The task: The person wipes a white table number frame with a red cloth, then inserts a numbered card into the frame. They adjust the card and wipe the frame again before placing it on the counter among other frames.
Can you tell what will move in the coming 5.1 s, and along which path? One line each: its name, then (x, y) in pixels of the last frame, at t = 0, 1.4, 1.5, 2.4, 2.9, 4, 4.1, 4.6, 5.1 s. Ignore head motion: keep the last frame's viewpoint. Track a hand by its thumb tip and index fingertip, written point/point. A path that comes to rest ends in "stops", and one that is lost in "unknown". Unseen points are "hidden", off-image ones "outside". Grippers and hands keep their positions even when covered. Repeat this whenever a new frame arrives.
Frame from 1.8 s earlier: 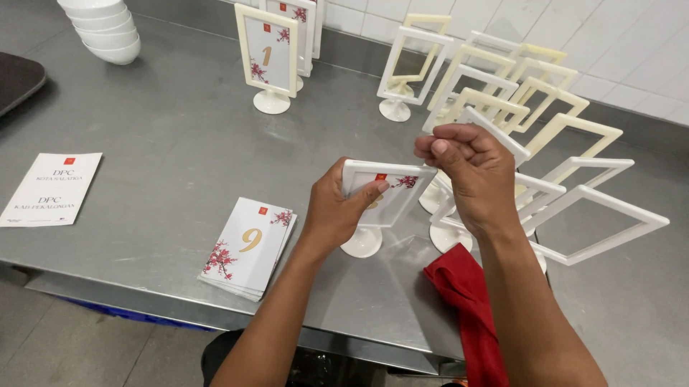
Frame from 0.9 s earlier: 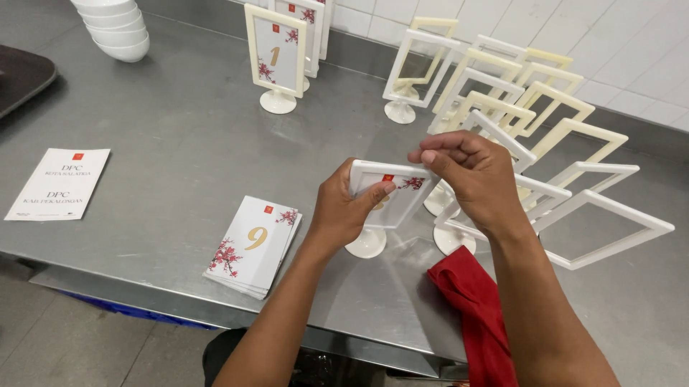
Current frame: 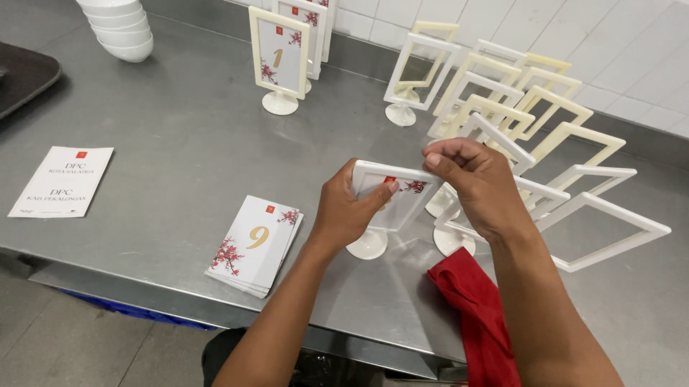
left hand: (398, 187)/(383, 182) (404, 195)/(384, 194) (402, 193)/(383, 193) (394, 186)/(385, 196) (393, 187)/(386, 193) (394, 195)/(386, 194) (399, 195)/(386, 193) (392, 188)/(382, 191) (392, 191)/(379, 193)
right hand: (427, 157)/(428, 150) (433, 172)/(430, 170) (430, 172)/(428, 169) (428, 175)/(425, 174) (431, 176)/(430, 147) (451, 141)/(458, 115) (452, 137)/(459, 114) (457, 133)/(467, 116) (430, 190)/(462, 125)

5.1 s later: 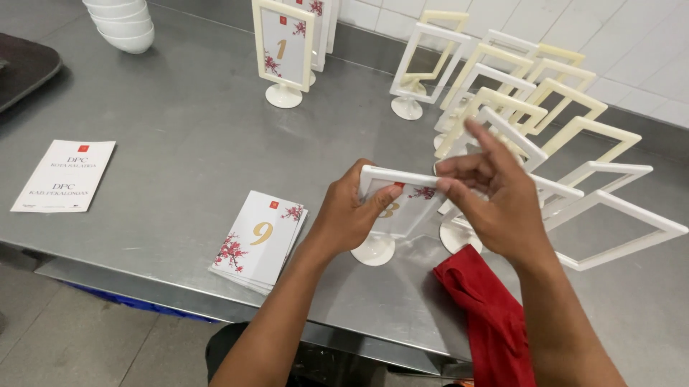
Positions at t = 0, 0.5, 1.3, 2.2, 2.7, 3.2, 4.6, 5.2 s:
white table stand with number 3 card: (398, 206) (401, 208) (399, 208) (393, 209) (395, 209) (389, 198) (268, 66) (285, 69)
left hand: (400, 188)/(387, 189) (412, 195)/(388, 193) (394, 205)/(384, 193) (375, 237)/(361, 209) (358, 234)/(344, 201) (352, 269)/(365, 253) (260, 138)/(261, 122) (252, 149)/(251, 136)
right hand: (440, 186)/(475, 119) (426, 191)/(426, 190) (409, 208)/(419, 200) (396, 239)/(402, 212) (395, 290)/(390, 269) (384, 285)/(369, 254) (279, 141)/(266, 124) (342, 234)/(320, 203)

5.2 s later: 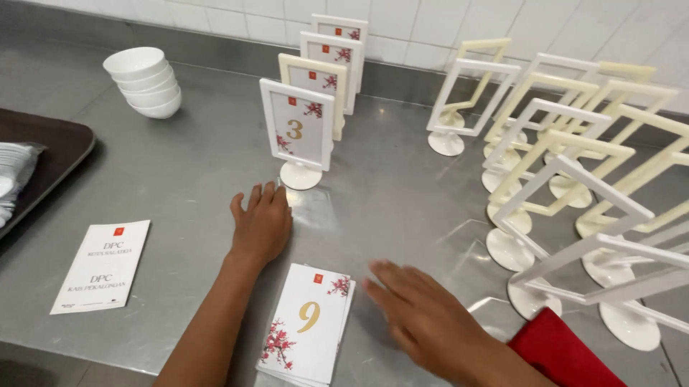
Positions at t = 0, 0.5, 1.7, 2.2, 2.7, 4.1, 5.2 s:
empty white table number frame: (472, 100) (472, 100) (438, 167) (464, 278) (503, 310) (503, 306) (503, 317)
red cloth: (562, 355) (558, 372) (545, 380) (551, 371) (568, 368) (521, 370) (524, 381)
left hand: (284, 210)/(282, 195) (433, 205)/(435, 206) (406, 210)/(425, 206) (425, 313)/(444, 323) (455, 361)/(425, 321) (481, 328)/(468, 328) (478, 335)/(466, 333)
right hand: (395, 312)/(368, 280) (577, 382)/(576, 354) outside/(558, 366) outside/(539, 378) outside/(542, 368) (490, 363)/(479, 343) (497, 378)/(482, 353)

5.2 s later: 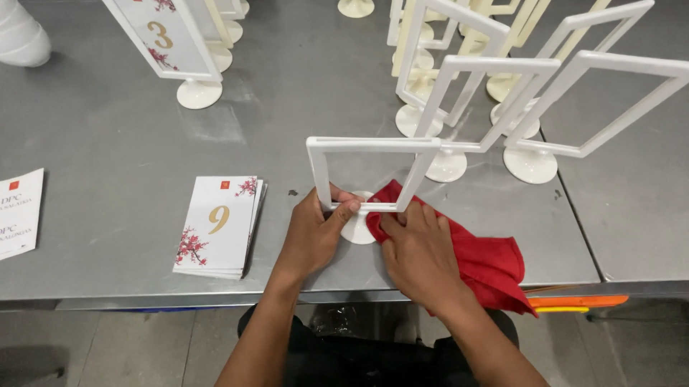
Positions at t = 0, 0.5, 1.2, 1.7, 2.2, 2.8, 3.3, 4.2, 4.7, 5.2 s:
empty white table number frame: (369, 176) (370, 175) (372, 172) (372, 172) (374, 168) (368, 170) (364, 169) (340, 160) (345, 160) (349, 161)
red cloth: (461, 254) (450, 269) (435, 268) (423, 274) (452, 261) (473, 260) (450, 255) (443, 244) (439, 236) (449, 247)
left hand: (357, 201)/(354, 205) (357, 199)/(353, 204) (358, 197)/(355, 203) (358, 197)/(354, 205) (357, 196)/(355, 204) (358, 197)/(354, 205) (359, 195)/(342, 187) (356, 181)/(351, 153) (355, 178)/(354, 159) (345, 183)/(351, 156)
right hand: (395, 241)/(383, 224) (390, 264)/(370, 228) (372, 257)/(361, 236) (354, 252)/(348, 241) (393, 242)/(379, 211) (428, 259)/(410, 225) (425, 219)/(409, 205) (383, 225)/(366, 203) (374, 225)/(363, 210) (388, 247)/(374, 220)

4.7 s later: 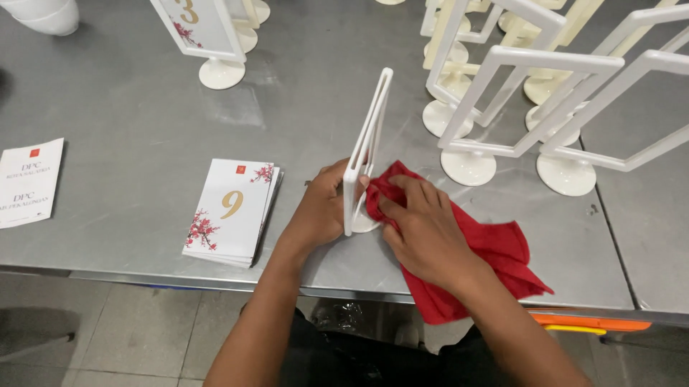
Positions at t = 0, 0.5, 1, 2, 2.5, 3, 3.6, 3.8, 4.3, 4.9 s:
red cloth: (459, 243) (469, 257) (455, 237) (456, 243) (449, 250) (461, 242) (453, 245) (462, 233) (474, 235) (453, 247)
left hand: (375, 175)/(375, 155) (363, 179)/(372, 150) (362, 178)/(369, 151) (362, 176)/(368, 152) (362, 174)/(376, 151) (370, 174)/(379, 149) (368, 176)/(376, 181) (367, 178)/(363, 182) (367, 179)/(370, 158) (367, 177)/(378, 171)
right hand: (390, 225)/(379, 208) (403, 249)/(391, 221) (383, 195)/(373, 193) (386, 206)/(375, 199) (379, 239)/(361, 230) (387, 231)/(376, 222) (380, 241)/(364, 229) (388, 217)/(375, 207) (401, 231)/(377, 215) (378, 266)/(356, 236)

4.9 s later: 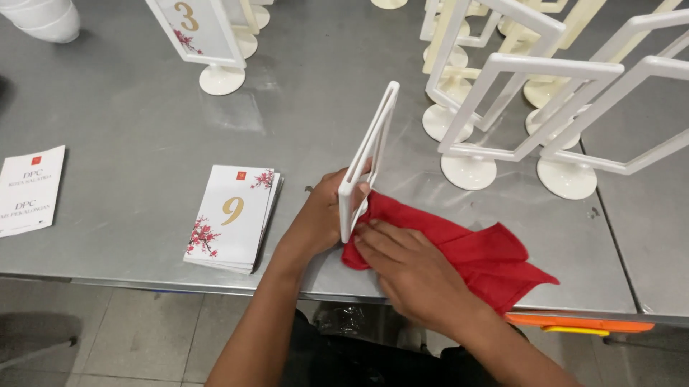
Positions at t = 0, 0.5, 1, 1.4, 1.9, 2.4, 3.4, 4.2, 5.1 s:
empty white table number frame: (366, 163) (371, 162) (368, 162) (367, 159) (368, 161) (368, 159) (376, 154) (379, 144) (385, 147)
red cloth: (454, 252) (444, 260) (442, 262) (472, 262) (455, 246) (469, 267) (430, 272) (422, 265) (422, 264)
left hand: (368, 182)/(379, 175) (372, 182)/(366, 196) (369, 183)/(380, 177) (369, 182)/(380, 179) (374, 182)/(376, 165) (373, 181)/(380, 169) (375, 187)/(388, 163) (380, 189)/(377, 157) (376, 189)/(372, 159)
right hand: (380, 270)/(357, 241) (367, 269)/(348, 237) (366, 269)/(350, 238) (397, 264)/(382, 223) (379, 224)/(375, 208) (411, 224)/(396, 211) (353, 233)/(375, 248) (350, 229)/(373, 241) (355, 228)/(376, 233)

